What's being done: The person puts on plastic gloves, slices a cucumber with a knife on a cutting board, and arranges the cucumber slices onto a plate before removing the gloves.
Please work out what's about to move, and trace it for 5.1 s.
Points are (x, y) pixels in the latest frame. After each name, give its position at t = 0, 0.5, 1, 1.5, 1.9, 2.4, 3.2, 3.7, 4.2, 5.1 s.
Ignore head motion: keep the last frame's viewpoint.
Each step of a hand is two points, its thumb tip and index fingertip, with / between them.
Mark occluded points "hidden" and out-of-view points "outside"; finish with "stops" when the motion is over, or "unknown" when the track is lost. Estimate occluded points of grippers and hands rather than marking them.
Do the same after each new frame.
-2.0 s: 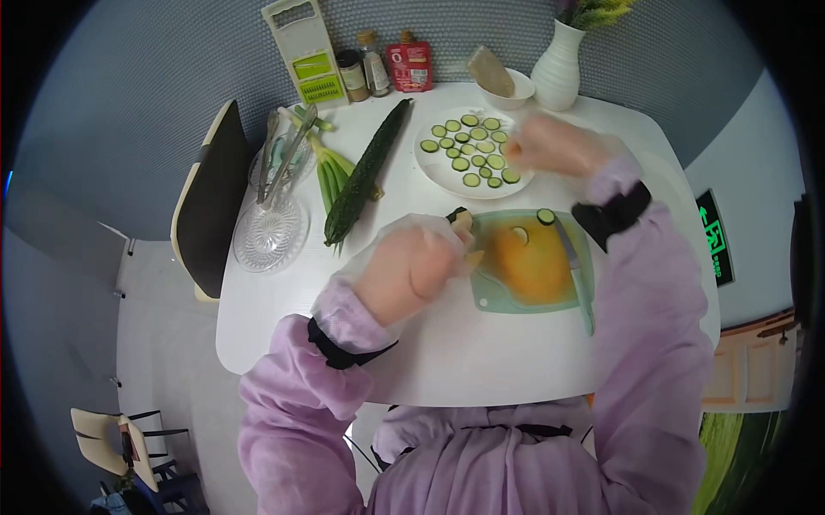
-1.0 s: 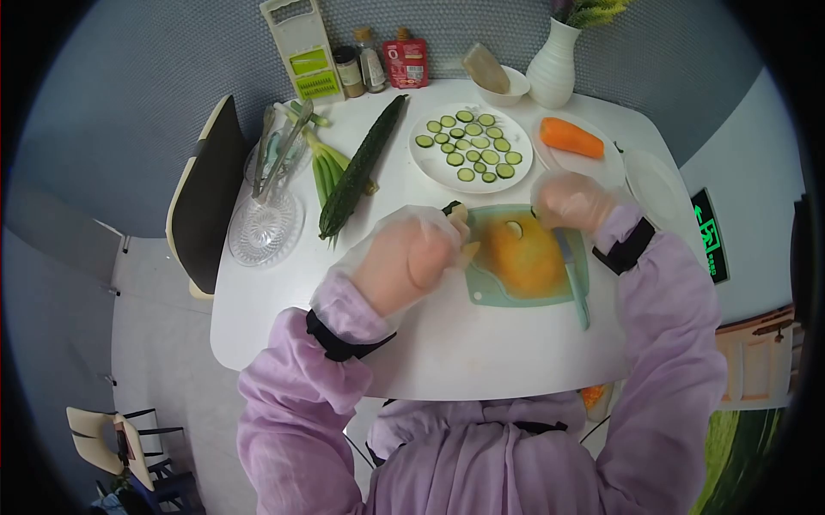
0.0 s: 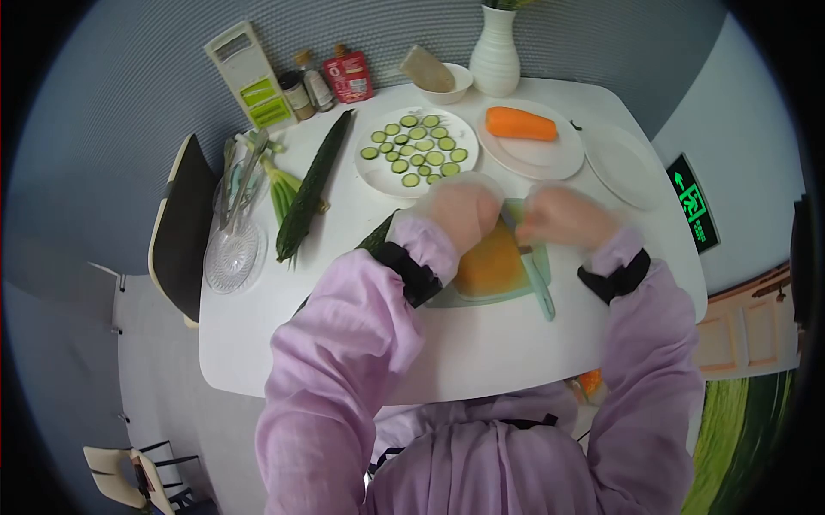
thin partial cucumber slice: (463, 228) (463, 228) (463, 228) (463, 228) (463, 228) (463, 228) (463, 228) (463, 228) (463, 223) (458, 212)
left hand: (481, 213)/(481, 209) (487, 208)/(489, 198) (489, 199)/(486, 201) (382, 177)/(381, 173) (361, 167)/(362, 162) (377, 164)/(373, 159) (370, 153)/(360, 152) (389, 236)/(379, 219) (389, 247)/(374, 240) (402, 235)/(390, 221)
right hand: (525, 231)/(542, 224) (520, 252)/(544, 248) (523, 251)/(537, 250) (521, 253)/(544, 252) (521, 248)/(544, 250) (521, 248)/(544, 250) (521, 249)/(543, 250) (525, 255)/(543, 251) (468, 227)/(475, 220) (464, 218)/(468, 221)

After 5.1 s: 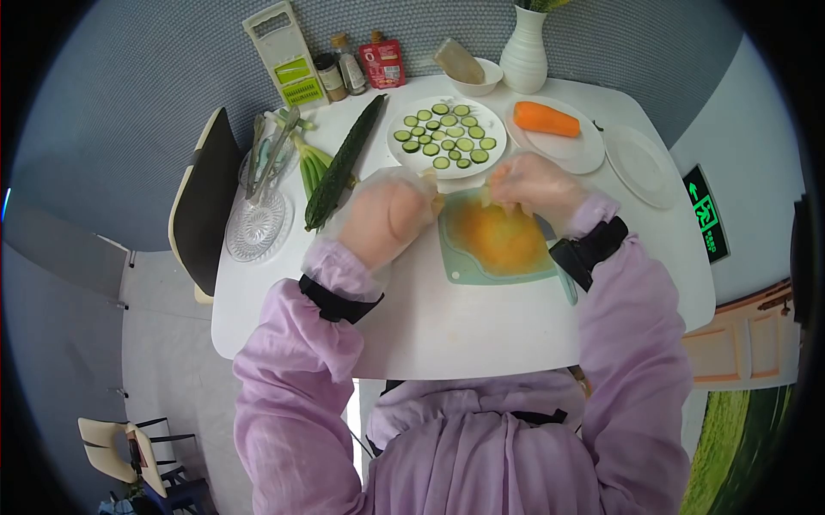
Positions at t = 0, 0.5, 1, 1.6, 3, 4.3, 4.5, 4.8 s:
thin partial cucumber slice: (490, 191) (485, 174) (485, 172) (487, 167) (539, 170) (541, 196) stops
left hand: (437, 207)/(425, 194) (470, 189)/(466, 191) (480, 211)/(465, 198) (420, 183)/(426, 179) (446, 199)/(427, 199) (407, 230)/(382, 212) (404, 234)/(391, 224) (423, 229)/(404, 223)
right hand: (495, 196)/(498, 201) (498, 169)/(493, 168) (491, 169)/(484, 169) (495, 169)/(489, 170) (549, 173)/(552, 180) (572, 191)/(568, 182) (578, 200)/(571, 198) (573, 234)/(576, 240)

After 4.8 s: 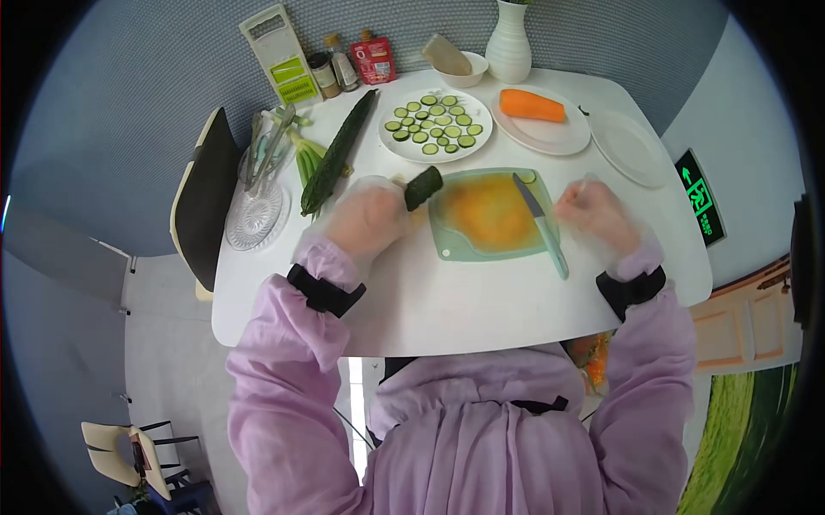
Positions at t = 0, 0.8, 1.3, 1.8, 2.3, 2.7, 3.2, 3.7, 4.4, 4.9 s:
cucumber with cut end: (387, 220) (416, 222) (437, 213) (437, 203) (435, 204) (436, 203) (421, 200) (437, 205) stops
knife with mint green handle: (541, 223) (551, 200) (534, 186) (531, 188) (531, 186) (532, 188) (533, 185) (524, 198) (520, 204) (520, 206)
left hand: (412, 208)/(394, 203) (458, 215)/(443, 199) (483, 209)/(464, 194) (474, 199)/(459, 179) (477, 208)/(459, 192) (484, 204)/(466, 182) (472, 199)/(453, 191) (484, 203)/(464, 200) stops
right hand: (559, 208)/(563, 214) (557, 224)/(566, 221) (538, 201)/(541, 189) (535, 201)/(529, 196) (536, 203)/(535, 201) (533, 208)/(535, 197) (538, 202)/(536, 197) (528, 212)/(536, 213) (523, 217)/(532, 220) (524, 221)/(533, 220)

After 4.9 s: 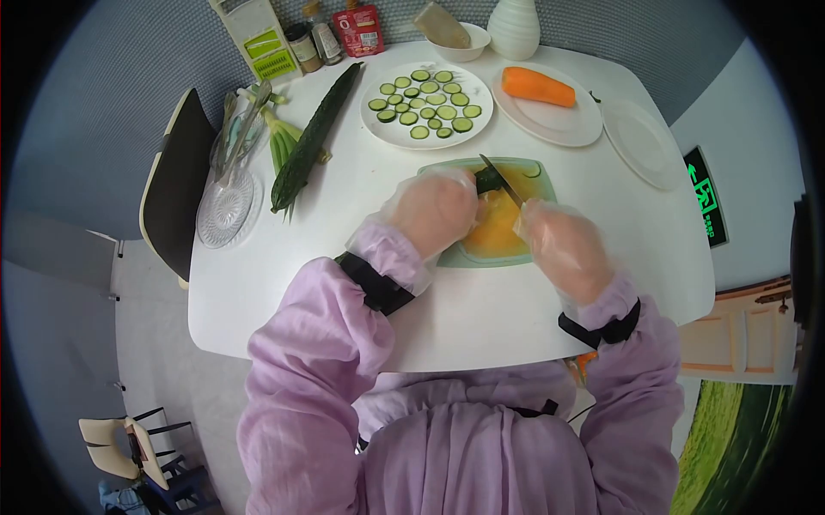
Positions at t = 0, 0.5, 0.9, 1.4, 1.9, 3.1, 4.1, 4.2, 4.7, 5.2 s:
cucumber with cut end: (423, 209) (423, 209) (423, 209) (424, 210) (424, 210) (423, 212) (423, 216) (424, 217) (446, 214) (446, 214)
knife with mint green handle: (522, 207) (524, 210) (522, 214) (522, 216) (537, 217) (527, 212) (523, 219) (526, 218) (535, 215) (535, 214)
left hand: (477, 199)/(457, 196) (476, 202)/(457, 196) (479, 202)/(461, 198) (477, 201)/(459, 199) (482, 203)/(463, 200) (478, 201)/(461, 198) (478, 202)/(461, 201) (480, 201)/(461, 199) (480, 151)/(467, 145) (494, 149)/(496, 150)
right hand: (526, 226)/(536, 225) (528, 228)/(537, 228) (528, 230)/(537, 230) (527, 231)/(536, 229) (538, 233)/(544, 233) (532, 232)/(538, 233) (527, 237)/(534, 235) (530, 237)/(531, 232) (545, 242)/(537, 226) (537, 233)/(541, 233)

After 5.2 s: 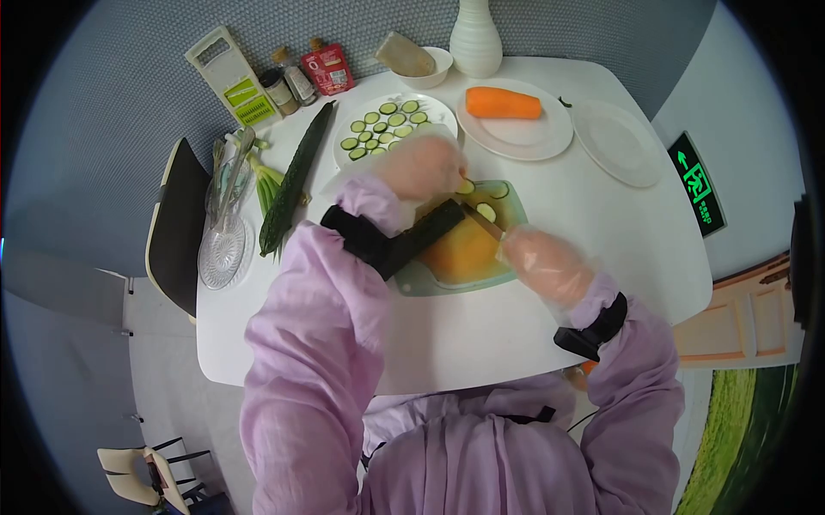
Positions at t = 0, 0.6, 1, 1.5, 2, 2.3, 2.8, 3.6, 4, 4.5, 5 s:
knife with mint green handle: (503, 236) (504, 236) (504, 237) (504, 238) (505, 236) (505, 236) (508, 233) (514, 232) (558, 211) (558, 214) (508, 233)
round cucumber slice: (486, 212) (486, 212) (486, 212) (486, 212) (489, 213) (491, 210) (468, 233) (464, 227) (474, 219) (486, 209) (498, 199)
round cucumber slice: (464, 187) (360, 166) stops
left hand: (452, 179)/(457, 178) (342, 160)/(346, 163) (345, 165)/(343, 162) (387, 192)/(391, 185) (481, 212)/(478, 206) (475, 210)/(475, 208) (460, 254)/(457, 246) (453, 238)/(461, 218) (489, 189)/(486, 187) (497, 203)/(486, 204) (453, 289)/(446, 280)

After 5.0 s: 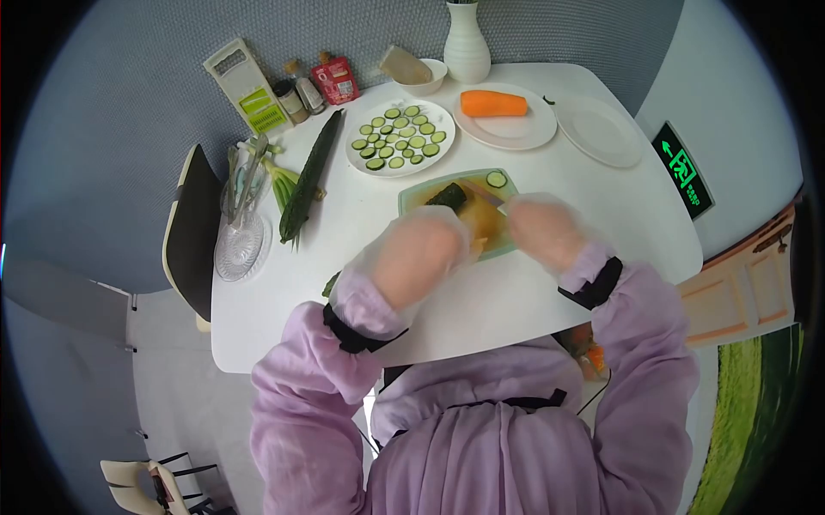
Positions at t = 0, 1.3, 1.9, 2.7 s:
knife with mint green handle: (505, 209) (482, 203) stops
left hand: (462, 252)/(455, 245) (448, 259)/(450, 251) (433, 244)/(430, 234) (418, 242)/(422, 232)
right hand: (517, 221)/(521, 221) (517, 212)/(481, 202) (480, 262)/(458, 253) (459, 261)/(442, 248)

